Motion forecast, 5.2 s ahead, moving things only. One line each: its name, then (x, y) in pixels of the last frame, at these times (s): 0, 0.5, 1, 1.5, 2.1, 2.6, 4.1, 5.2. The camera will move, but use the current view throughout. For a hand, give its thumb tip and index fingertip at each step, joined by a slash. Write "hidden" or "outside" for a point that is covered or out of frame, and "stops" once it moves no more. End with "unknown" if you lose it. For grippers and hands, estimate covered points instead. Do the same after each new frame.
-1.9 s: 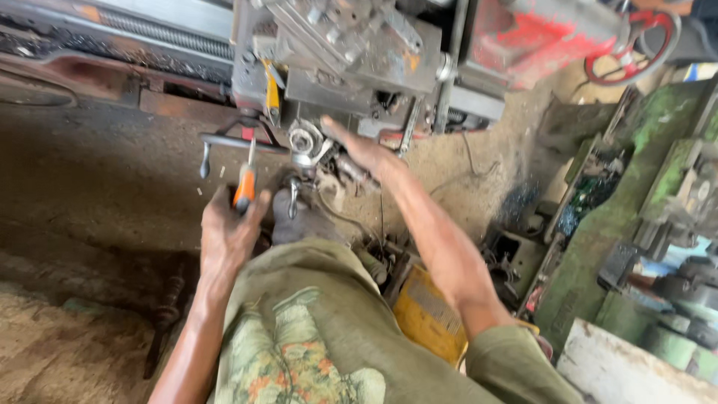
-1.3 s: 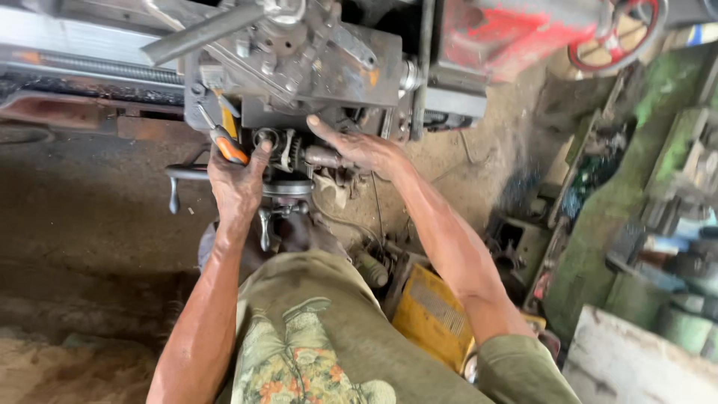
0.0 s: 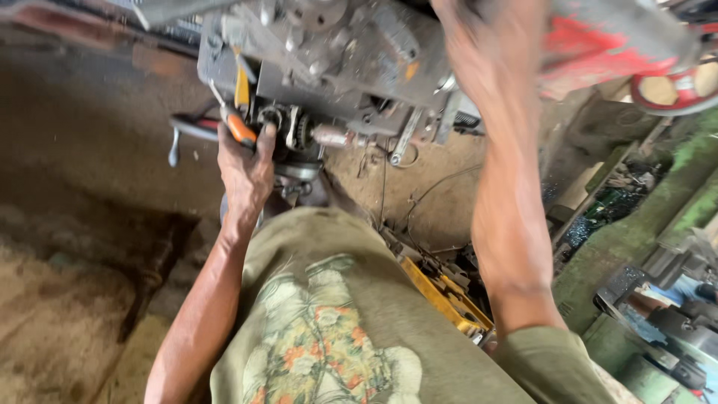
orange and grey screwdriver: (233, 120) (260, 141) (238, 202) (245, 209) (258, 195) (267, 177) (263, 169) (267, 180)
metal grinder gear head with armature: (298, 129) (302, 142) (292, 141) (284, 141) (284, 133) (302, 134) (310, 157) (301, 146)
left hand: (268, 128)/(246, 129) (292, 144)/(260, 142) (243, 216)/(232, 193) (249, 229)/(240, 201) (263, 209)/(256, 178) (271, 193)/(265, 164) (257, 188)/(280, 165) (273, 187)/(248, 180)
right hand: outside/(456, 28) (304, 169)/(316, 113) (294, 168)/(307, 117) (274, 164)/(303, 124) (290, 137)/(307, 111) (302, 158)/(317, 111) (345, 190)/(317, 127) (308, 174)/(315, 118)

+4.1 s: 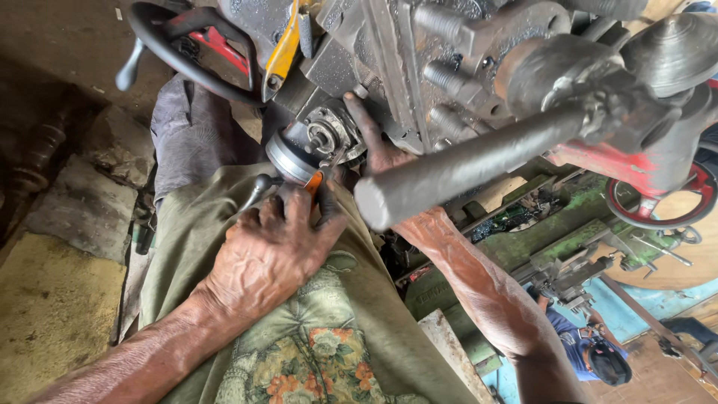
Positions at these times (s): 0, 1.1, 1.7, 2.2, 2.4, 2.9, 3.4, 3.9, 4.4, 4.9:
orange and grey screwdriver: (313, 183) (300, 180) (300, 170) (306, 143) (253, 126) (268, 120) (303, 124) (321, 160) (325, 172) (303, 133)
metal grinder gear head with armature: (334, 135) (331, 119) (344, 128) (402, 150) (388, 161) (362, 120) (383, 134) (372, 133) (380, 143) (355, 121)
left hand: (300, 208)/(335, 183) (308, 196)/(271, 168) (308, 182)/(276, 172) (316, 169)/(289, 131) (281, 129)/(256, 109) (280, 106)/(270, 92) (302, 146)/(277, 121) (321, 176)/(304, 154) (338, 185)/(306, 163) (323, 167)/(283, 171)
right hand: (364, 193)/(353, 96) (327, 156)/(361, 91) (339, 174)/(379, 94) (360, 200)/(371, 141) (354, 191)/(348, 178) (333, 119)/(331, 126) (356, 129)/(346, 131) (349, 128)/(339, 140) (350, 157)/(338, 155) (355, 148)/(351, 123)

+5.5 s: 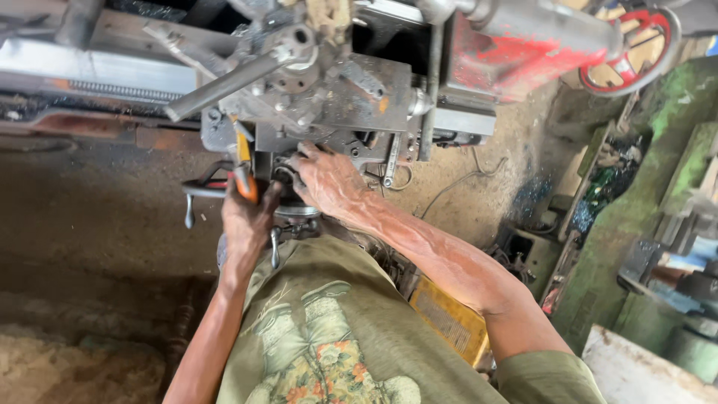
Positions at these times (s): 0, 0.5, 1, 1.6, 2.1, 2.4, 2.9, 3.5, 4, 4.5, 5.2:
orange and grey screwdriver: (243, 177) (241, 166) (256, 155) (250, 171) (231, 183) (228, 191) (216, 200) (225, 191) (218, 194) (221, 197) (217, 201)
metal grinder gear head with armature: (287, 176) (278, 180) (303, 179) (289, 178) (271, 183) (272, 185) (272, 187) (269, 187) (264, 187) (272, 187) (275, 187)
left hand: (279, 188)/(256, 187) (273, 174)/(250, 178) (299, 173)/(254, 170) (302, 185)/(259, 181) (289, 185)/(249, 177) (285, 201)/(248, 194) (269, 207)/(239, 206) (269, 195)/(241, 191) (264, 196)/(237, 194) (265, 202)/(239, 206) (271, 205)/(238, 205)
right hand: (296, 181)/(299, 171) (289, 182)/(297, 176) (309, 173)/(313, 169) (309, 179)/(305, 172) (290, 186)/(285, 177) (287, 182)/(285, 175) (289, 186)/(286, 178) (277, 196)/(281, 190) (276, 196)/(278, 191) (288, 186)/(288, 183) (293, 187)/(293, 183)

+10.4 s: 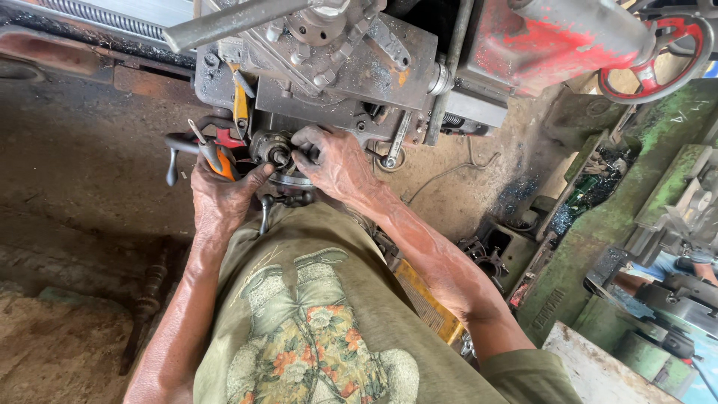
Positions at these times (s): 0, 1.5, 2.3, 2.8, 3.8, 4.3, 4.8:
orange and grey screwdriver: (213, 155) (233, 163) (226, 159) (227, 159) (244, 167) (244, 170) (239, 164)
metal grinder gear head with armature: (275, 150) (269, 153) (268, 152) (270, 153) (289, 160) stops
left hand: (269, 168)/(230, 166) (242, 164)/(241, 138) (244, 161)/(229, 150) (242, 161)/(229, 154) (261, 169)/(240, 167) (258, 170)/(250, 160) (255, 169)/(237, 166)
right hand: (295, 155)/(295, 146) (298, 158)/(299, 148) (297, 155)/(296, 146) (300, 156)/(298, 150) (373, 140)/(377, 133) (372, 128)/(372, 127) (313, 167)/(323, 143)

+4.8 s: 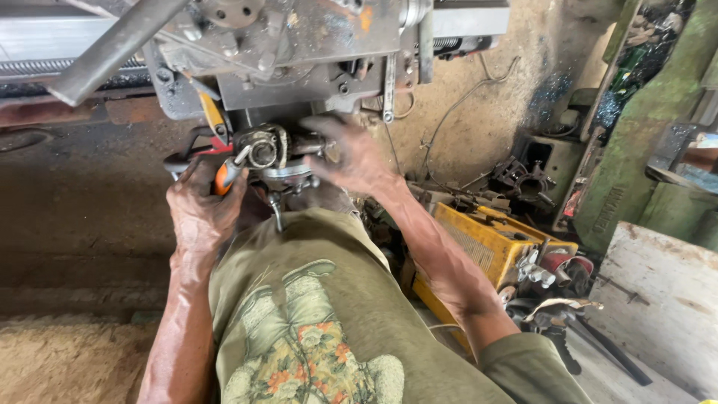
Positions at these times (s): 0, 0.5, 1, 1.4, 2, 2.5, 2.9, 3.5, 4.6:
orange and grey screwdriver: (229, 172) (180, 166) (234, 242) (198, 219) (191, 173) (184, 168) (173, 181) (181, 186) (240, 144)
metal grinder gear head with armature: (278, 147) (254, 135) (258, 143) (233, 156) (241, 152) (269, 126) (294, 117) (269, 129) (271, 138)
left hand: (247, 171)/(228, 174) (212, 175)/(194, 173) (247, 242)/(225, 232) (222, 211)/(175, 215) (214, 176)/(176, 152) (202, 169)/(159, 158) (189, 185)/(144, 180) (199, 190)/(157, 181) (258, 148)/(225, 130)
right hand: (302, 151)/(304, 122) (253, 168)/(259, 109) (267, 178)/(245, 122) (248, 181)/(222, 134) (250, 178)/(236, 128) (280, 148)/(272, 110) (313, 111)/(298, 119) (276, 154)/(268, 107) (270, 160)/(256, 112)

